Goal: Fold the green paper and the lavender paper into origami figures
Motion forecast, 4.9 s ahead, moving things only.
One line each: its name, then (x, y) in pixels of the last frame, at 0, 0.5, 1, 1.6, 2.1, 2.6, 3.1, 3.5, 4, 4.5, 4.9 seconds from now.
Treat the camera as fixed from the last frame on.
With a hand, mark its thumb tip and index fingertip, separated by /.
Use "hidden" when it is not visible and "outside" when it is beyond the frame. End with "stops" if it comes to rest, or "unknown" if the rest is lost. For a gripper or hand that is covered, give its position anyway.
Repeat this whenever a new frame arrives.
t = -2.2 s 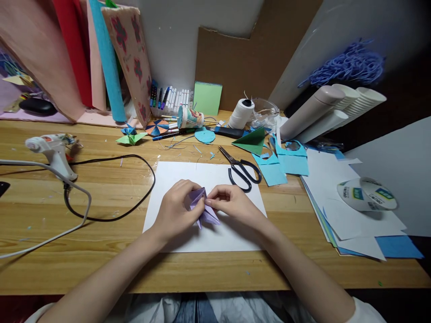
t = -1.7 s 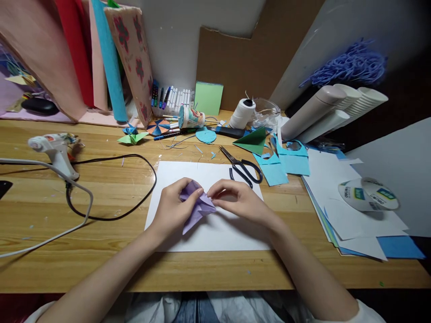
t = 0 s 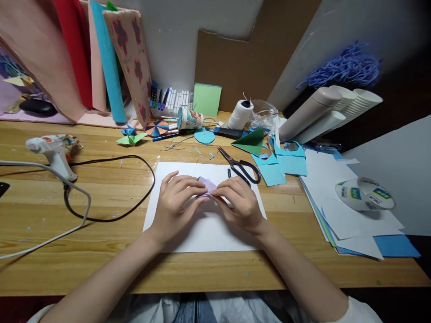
lavender origami paper: (206, 188) (201, 188) (205, 199) (206, 193) (202, 192) (206, 188) (206, 186) (207, 182) (208, 181) (211, 179) (210, 174)
left hand: (204, 197)/(208, 193) (197, 195)/(203, 199) (199, 191)/(207, 186) (195, 190)/(195, 188) (195, 186)/(191, 203) (203, 189)/(203, 195) (206, 191)/(209, 191) (209, 196)/(206, 202) (211, 201)/(213, 202) (210, 197)/(215, 199) (208, 190)/(212, 191)
right hand: (215, 196)/(210, 197) (213, 198)/(205, 198) (217, 189)/(215, 190) (213, 190)/(208, 172) (203, 220)/(200, 201) (209, 202)/(205, 201) (208, 199)/(206, 199) (210, 200)/(206, 202) (207, 198)/(207, 199) (208, 195)/(207, 198) (210, 190)/(207, 187)

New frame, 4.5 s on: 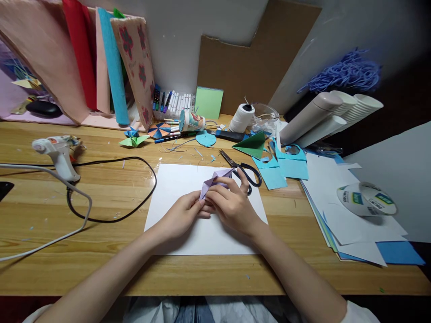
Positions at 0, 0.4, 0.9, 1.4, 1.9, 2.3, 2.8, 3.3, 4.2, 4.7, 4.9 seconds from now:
lavender origami paper: (213, 181) (211, 176) (210, 174) (209, 174) (200, 175) (186, 176) (186, 180) (184, 181) (185, 180) (189, 179) (189, 181)
left hand: (212, 199)/(216, 201) (209, 193)/(213, 193) (212, 198)/(212, 209) (211, 199)/(214, 212) (206, 190)/(202, 197) (200, 187)/(198, 191) (202, 191)/(199, 197) (203, 191)/(201, 197) (204, 191)/(202, 199) (205, 191)/(202, 199) (207, 194)/(206, 199)
right hand: (210, 197)/(208, 201) (211, 193)/(209, 189) (207, 192)/(209, 198) (206, 192)/(211, 201) (207, 193)/(209, 201) (205, 197)/(205, 195) (207, 196)/(205, 199) (210, 197)/(205, 195) (208, 198)/(208, 200) (209, 197)/(206, 193) (211, 196)/(207, 193)

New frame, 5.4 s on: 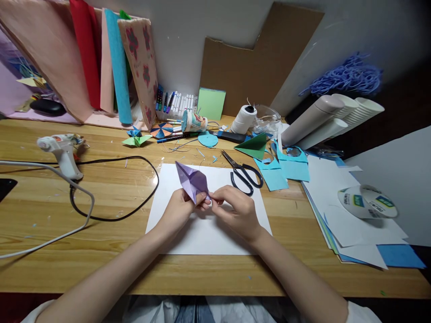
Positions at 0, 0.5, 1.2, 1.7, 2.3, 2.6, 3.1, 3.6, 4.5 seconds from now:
lavender origami paper: (193, 182) (203, 177) (219, 180) (219, 180) (220, 179) (220, 179) (220, 180) (217, 180) (208, 175)
left hand: (209, 193)/(208, 199) (208, 191)/(208, 196) (209, 197)/(205, 212) (208, 200)/(208, 213) (210, 201)/(207, 212) (212, 201)/(207, 212) (209, 197)/(206, 210) (207, 195)/(203, 210) (200, 190)/(200, 201)
right hand: (214, 201)/(210, 204) (224, 188)/(227, 179) (216, 197)/(213, 196) (215, 197)/(214, 199) (217, 195)/(216, 196) (218, 196)/(216, 198) (215, 197)/(215, 199) (214, 195)/(212, 195) (220, 191)/(223, 184)

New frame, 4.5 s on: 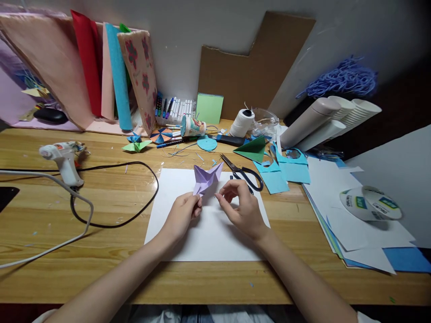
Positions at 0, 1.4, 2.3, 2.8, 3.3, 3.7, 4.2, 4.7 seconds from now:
lavender origami paper: (207, 179) (216, 183) (218, 179) (218, 176) (219, 179) (216, 179) (213, 176) (223, 183)
left hand: (200, 195)/(200, 207) (212, 200)/(210, 219) (211, 200)/(207, 219) (210, 199)/(210, 216) (208, 201)/(207, 217) (207, 202)/(206, 214) (208, 199)/(202, 214) (209, 205)/(212, 219)
right hand: (219, 196)/(222, 189) (217, 193)/(221, 206) (210, 198)/(209, 199) (211, 196)/(209, 197) (211, 196)/(213, 201) (209, 197)/(209, 198) (214, 200)/(213, 194) (214, 200)/(213, 200)

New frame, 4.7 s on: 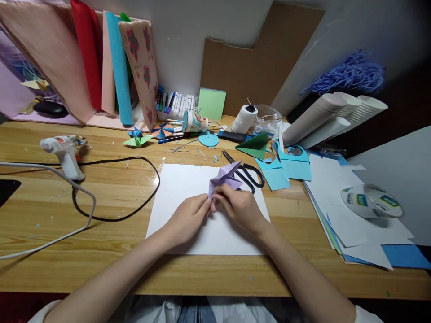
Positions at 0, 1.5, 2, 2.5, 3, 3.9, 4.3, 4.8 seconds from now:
lavender origami paper: (224, 179) (214, 179) (214, 177) (211, 207) (208, 196) (213, 211) (214, 217) (212, 216)
left hand: (210, 200)/(213, 214) (203, 201)/(204, 214) (207, 200)/(209, 215) (203, 182)/(211, 185) (207, 186)/(206, 190) (210, 197)/(210, 201) (210, 196)/(211, 204) (209, 192)/(212, 202)
right hand: (215, 195)/(215, 195) (228, 188)/(220, 184) (230, 185)/(224, 185) (225, 205)/(220, 206) (217, 192)/(214, 192) (218, 193)/(216, 197) (215, 196)/(218, 202) (215, 196)/(209, 195)

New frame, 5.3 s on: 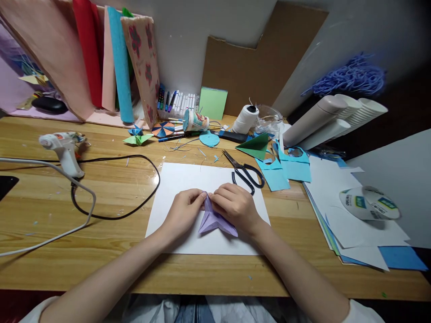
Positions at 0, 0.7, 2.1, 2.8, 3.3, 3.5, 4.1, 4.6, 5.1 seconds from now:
lavender origami paper: (213, 220) (212, 222) (210, 223) (212, 218) (206, 224) (206, 223) (204, 223) stops
left hand: (209, 194)/(210, 206) (210, 194)/(210, 206) (207, 194)/(211, 203) (208, 191)/(215, 196) (207, 195)/(215, 199) (207, 193)/(216, 196) (208, 196)/(208, 202) stops
right hand: (210, 198)/(212, 203) (211, 202)/(212, 209) (209, 200)/(211, 207) (215, 200)/(212, 202) (209, 205)/(208, 214) (210, 203)/(208, 210) (208, 208)/(208, 216) (211, 204)/(212, 211) (209, 204)/(205, 204)

